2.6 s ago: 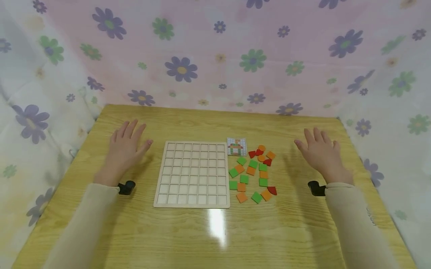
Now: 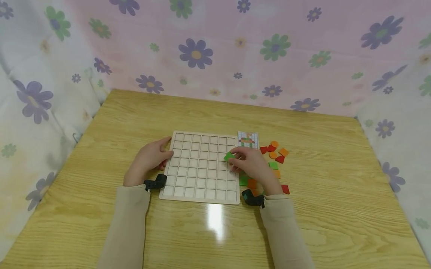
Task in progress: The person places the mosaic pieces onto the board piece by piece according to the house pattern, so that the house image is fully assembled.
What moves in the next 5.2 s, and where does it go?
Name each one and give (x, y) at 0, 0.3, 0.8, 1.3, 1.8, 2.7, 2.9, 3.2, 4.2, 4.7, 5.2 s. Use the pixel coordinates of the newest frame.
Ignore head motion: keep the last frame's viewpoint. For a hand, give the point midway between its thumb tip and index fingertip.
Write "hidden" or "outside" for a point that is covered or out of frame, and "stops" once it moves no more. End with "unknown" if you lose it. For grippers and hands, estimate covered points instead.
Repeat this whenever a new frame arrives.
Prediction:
green square tile: (229, 158) (209, 166) (192, 180) (182, 184) (179, 189) stops
right hand: (231, 159) (211, 166) (194, 178) (185, 182) (181, 187) (182, 190) (192, 188) (209, 182) (254, 155) (258, 158) (258, 160)

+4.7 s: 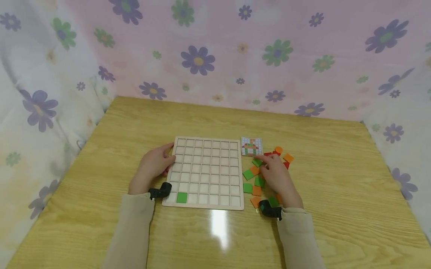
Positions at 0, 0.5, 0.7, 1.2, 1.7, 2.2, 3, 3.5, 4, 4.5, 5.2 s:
green square tile: (257, 162) (259, 163) (257, 163) (260, 165) (259, 162) (244, 162) (216, 172) (202, 178) (190, 182) (185, 185) (184, 186)
right hand: (262, 164) (262, 165) (260, 165) (263, 167) (261, 162) (247, 162) (218, 171) (205, 176) (192, 179) (188, 182) (188, 185)

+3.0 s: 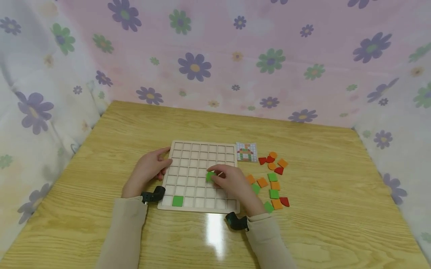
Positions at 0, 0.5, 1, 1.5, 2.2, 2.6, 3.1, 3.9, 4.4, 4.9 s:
green square tile: (211, 176) (197, 182) (186, 186) (180, 189) stops
right hand: (213, 175) (201, 180) (188, 183) (183, 186) (183, 188) (183, 190) (200, 181) (235, 170) (255, 168) (273, 171)

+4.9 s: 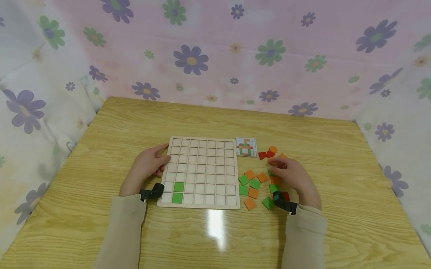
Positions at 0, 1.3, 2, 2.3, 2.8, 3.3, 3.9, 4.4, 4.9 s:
green square tile: (271, 173) (272, 171) (271, 171) (270, 172) (266, 167) (248, 165) (227, 163) (212, 167) (197, 173)
right hand: (273, 166) (276, 173) (274, 172) (274, 172) (271, 166) (252, 163) (229, 162) (215, 167) (201, 173)

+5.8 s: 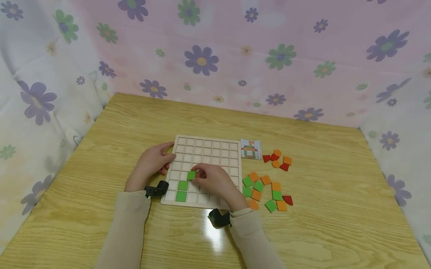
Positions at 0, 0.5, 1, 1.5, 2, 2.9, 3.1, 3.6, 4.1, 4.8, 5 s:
right hand: (195, 177) (193, 176) (191, 176) (192, 175) (194, 173) (221, 167) (231, 165) (250, 164) (258, 172) stops

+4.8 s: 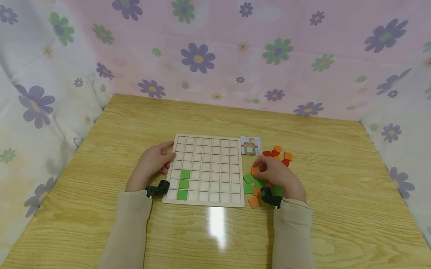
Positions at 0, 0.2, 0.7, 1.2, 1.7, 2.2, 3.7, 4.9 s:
orange square tile: (255, 170) (254, 168) (251, 162) stops
orange square tile: (254, 202) (254, 202) (254, 202) (254, 202) (254, 202) (253, 202) (207, 193) (195, 195)
right hand: (258, 172) (259, 172) (259, 172) (256, 190) (256, 205) (256, 204) (209, 191) (198, 194)

